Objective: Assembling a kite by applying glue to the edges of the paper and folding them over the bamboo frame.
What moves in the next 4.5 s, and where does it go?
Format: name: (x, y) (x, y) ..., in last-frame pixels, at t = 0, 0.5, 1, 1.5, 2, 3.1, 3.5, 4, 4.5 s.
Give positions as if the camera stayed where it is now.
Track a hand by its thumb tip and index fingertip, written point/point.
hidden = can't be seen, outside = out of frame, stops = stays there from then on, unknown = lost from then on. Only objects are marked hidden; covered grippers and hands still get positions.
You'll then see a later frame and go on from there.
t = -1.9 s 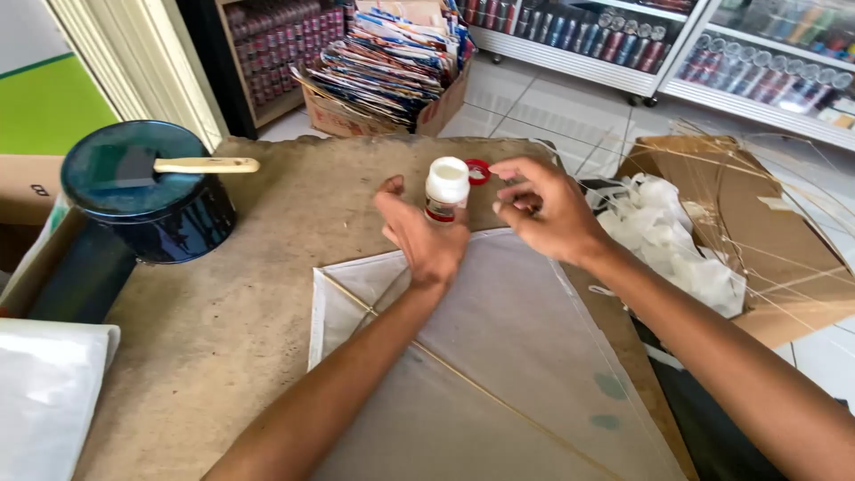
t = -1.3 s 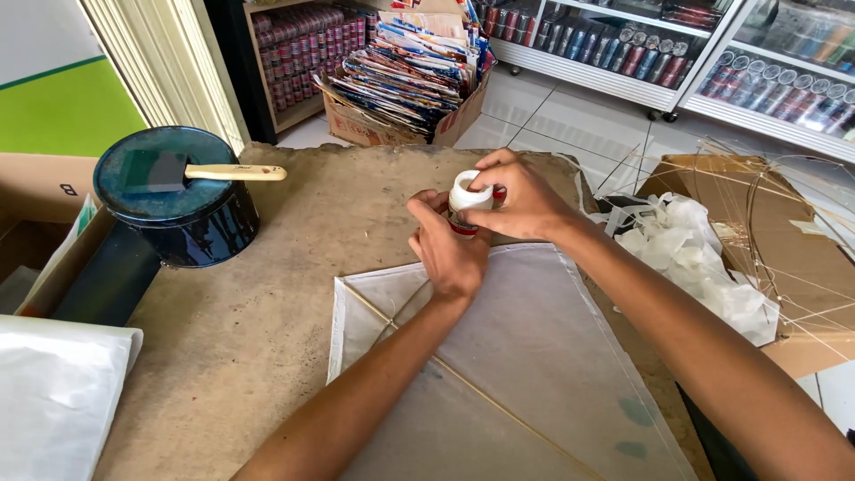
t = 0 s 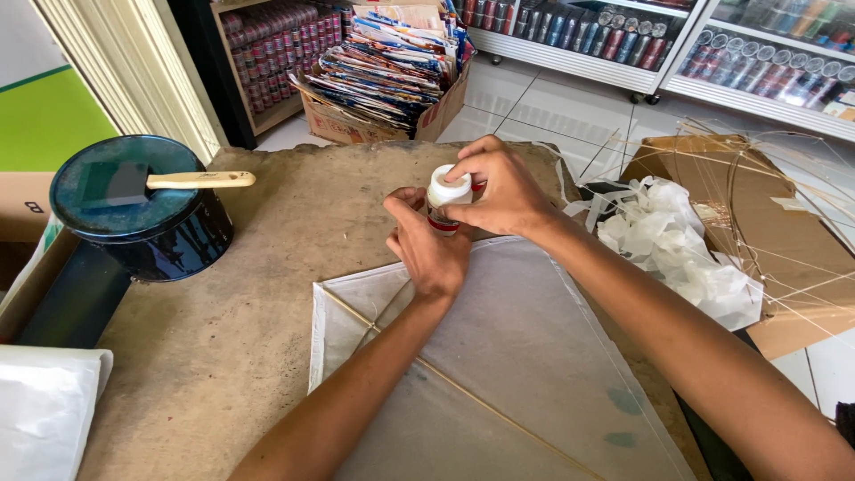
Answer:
white paper kite with bamboo frame: (461, 389) (461, 389) (454, 402) (450, 401) (448, 401) (452, 401) (450, 399) (442, 396) (438, 389)
left hand: (465, 225)/(415, 194) (502, 263)/(517, 249) (549, 332)/(573, 294) (552, 336)/(574, 303) (548, 336)/(575, 305) (554, 339)/(583, 313) (551, 342)/(591, 323) (561, 370)/(593, 343) (558, 367)/(590, 339)
right hand: (450, 209)/(448, 176) (569, 263)/(568, 219) (622, 370)/(613, 329) (612, 380)/(606, 341) (611, 384)/(605, 345) (617, 386)/(605, 346) (621, 387)/(613, 341) (616, 386)/(613, 344) (616, 392)/(605, 350)

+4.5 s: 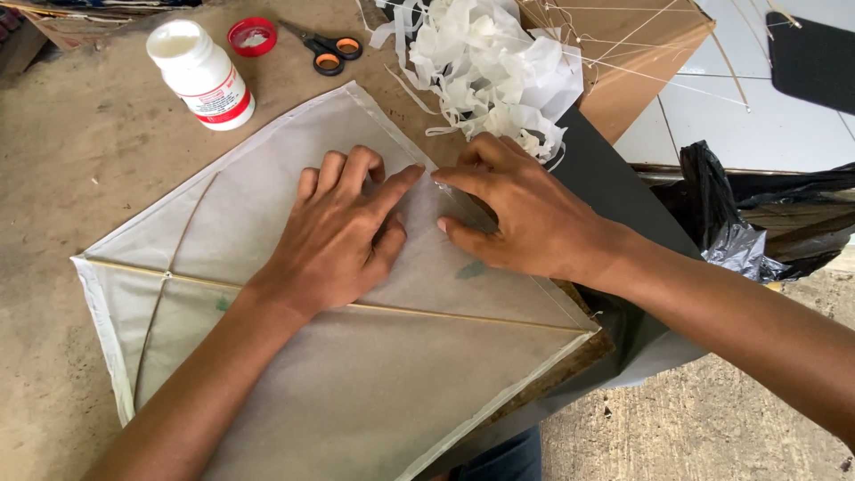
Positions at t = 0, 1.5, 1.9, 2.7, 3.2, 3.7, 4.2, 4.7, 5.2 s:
right hand: (453, 221)/(433, 182) (459, 230)/(445, 201) (468, 240)/(494, 240) (449, 231)/(430, 180) (455, 228)/(425, 160) (459, 229)/(432, 172) (486, 255)/(461, 222) (507, 246)/(480, 238) (510, 217)/(459, 200)

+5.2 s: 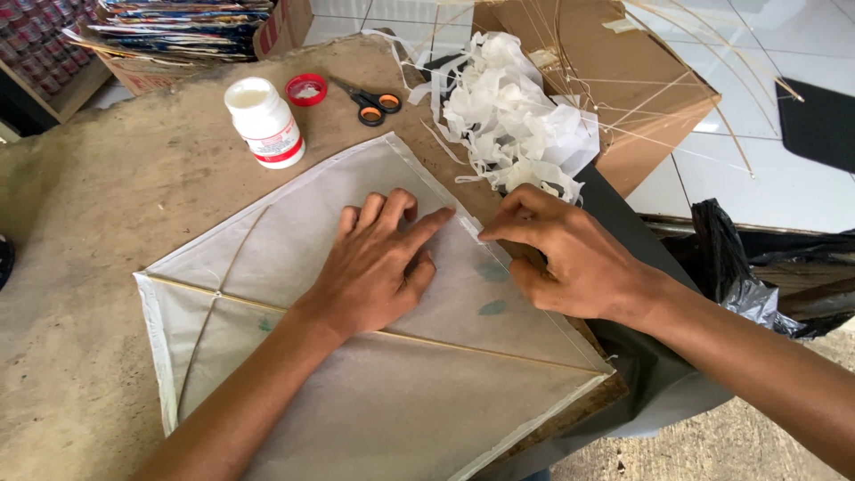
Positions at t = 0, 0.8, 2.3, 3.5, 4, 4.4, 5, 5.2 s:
left hand: (422, 257)/(448, 217) (422, 256)/(446, 222) (422, 256)/(446, 212) (276, 154)/(203, 111) (270, 157)/(206, 117) (275, 158)/(209, 117) (378, 218)/(379, 191) (445, 263)/(455, 248)
right hand: (530, 260)/(485, 242) (517, 254)/(467, 216) (501, 237)/(479, 214) (248, 137)/(241, 94) (254, 141)/(256, 118) (254, 140)/(252, 106) (461, 222)/(449, 191) (505, 262)/(487, 236)

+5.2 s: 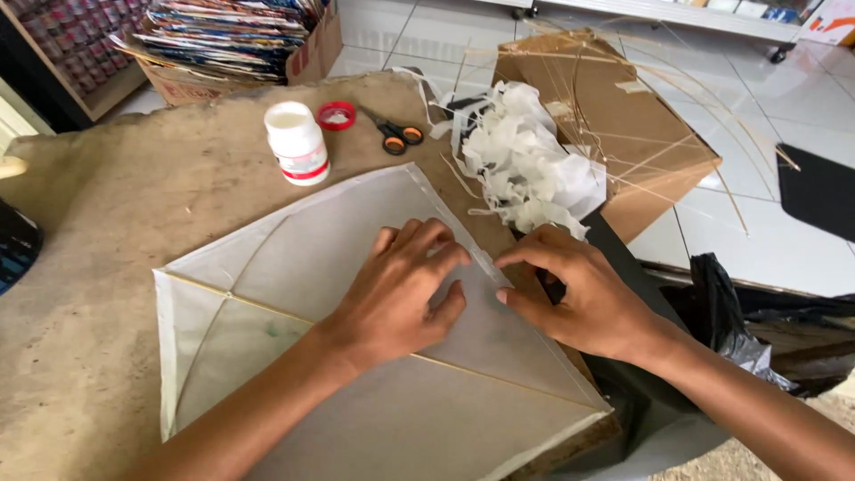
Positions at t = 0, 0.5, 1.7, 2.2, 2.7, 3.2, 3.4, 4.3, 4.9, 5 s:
white paper kite with bamboo frame: (358, 337) (341, 341) (340, 345) (341, 344) (342, 343) (343, 343) (343, 343) (342, 343) (350, 342) (353, 344)
left hand: (452, 287)/(463, 274) (473, 318)/(488, 293) (473, 321)/(499, 291) (473, 321)/(496, 293) (472, 321)/(497, 292) (473, 320)/(498, 290) (473, 320)/(499, 289) (474, 320)/(494, 290) (479, 325)/(498, 282) (475, 324)/(498, 278)
right hand: (509, 292)/(494, 265) (520, 326)/(508, 291) (516, 338)/(506, 305) (514, 351)/(505, 309) (513, 354)/(509, 314) (508, 347)/(496, 295) (507, 347)/(500, 292) (518, 355)/(512, 321) (521, 357)/(507, 298) (521, 358)/(505, 298)

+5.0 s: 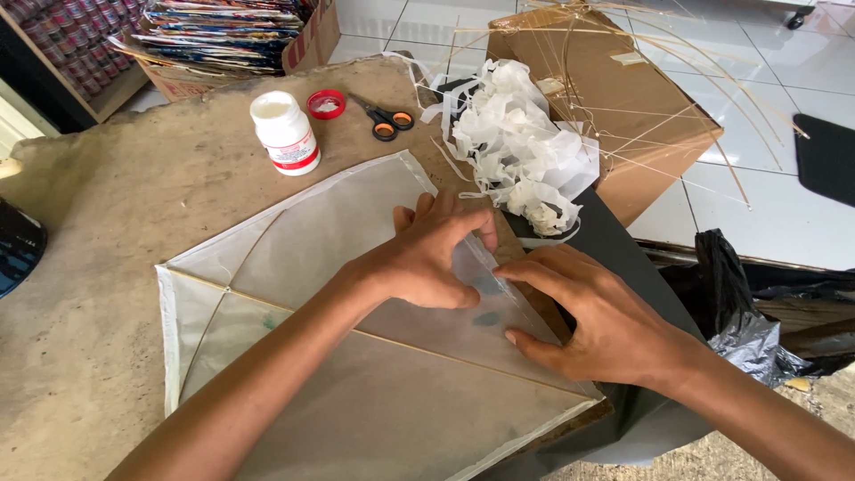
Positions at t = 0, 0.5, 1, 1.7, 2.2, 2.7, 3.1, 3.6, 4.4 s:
white paper kite with bamboo frame: (354, 330) (374, 322) (374, 322) (374, 322) (374, 322) (374, 322) (369, 337) (363, 336) (316, 349)
left hand: (464, 304)/(487, 257) (335, 186)/(318, 168) (284, 155)/(219, 115) (283, 159)/(228, 118) (286, 159)/(230, 122) (323, 227)/(316, 203) (404, 346)/(404, 308) (389, 363)/(389, 331) (358, 361)/(351, 334)
right hand: (508, 335)/(491, 276) (433, 231)/(417, 183) (256, 144)/(256, 96) (265, 148)/(270, 127) (268, 146)/(261, 109) (390, 208)/(375, 164) (486, 257)/(473, 221) (448, 271)/(438, 249) (423, 277)/(412, 261)

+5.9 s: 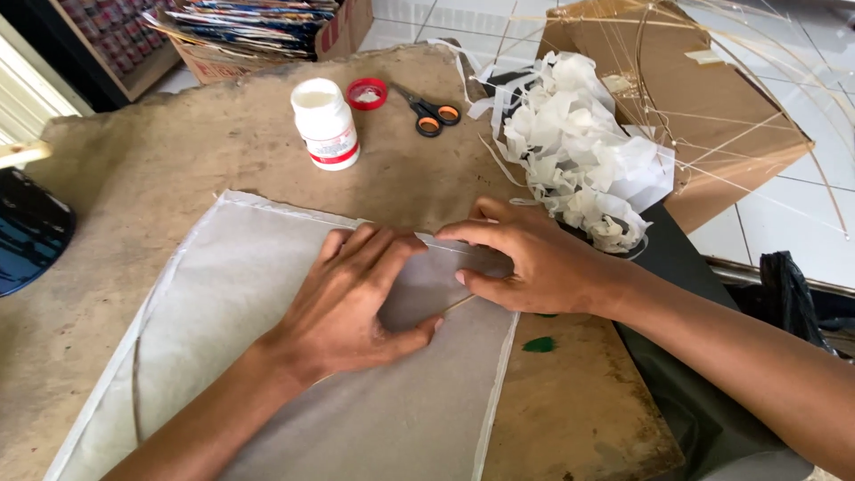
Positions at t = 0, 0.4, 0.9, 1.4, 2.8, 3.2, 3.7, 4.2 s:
right hand: (465, 274)/(437, 242) (463, 273)/(434, 242) (469, 274)/(431, 246) (469, 274)/(437, 250) (472, 278)/(429, 253) (488, 282)/(465, 268) (539, 268)/(516, 277) (530, 267)/(485, 259)

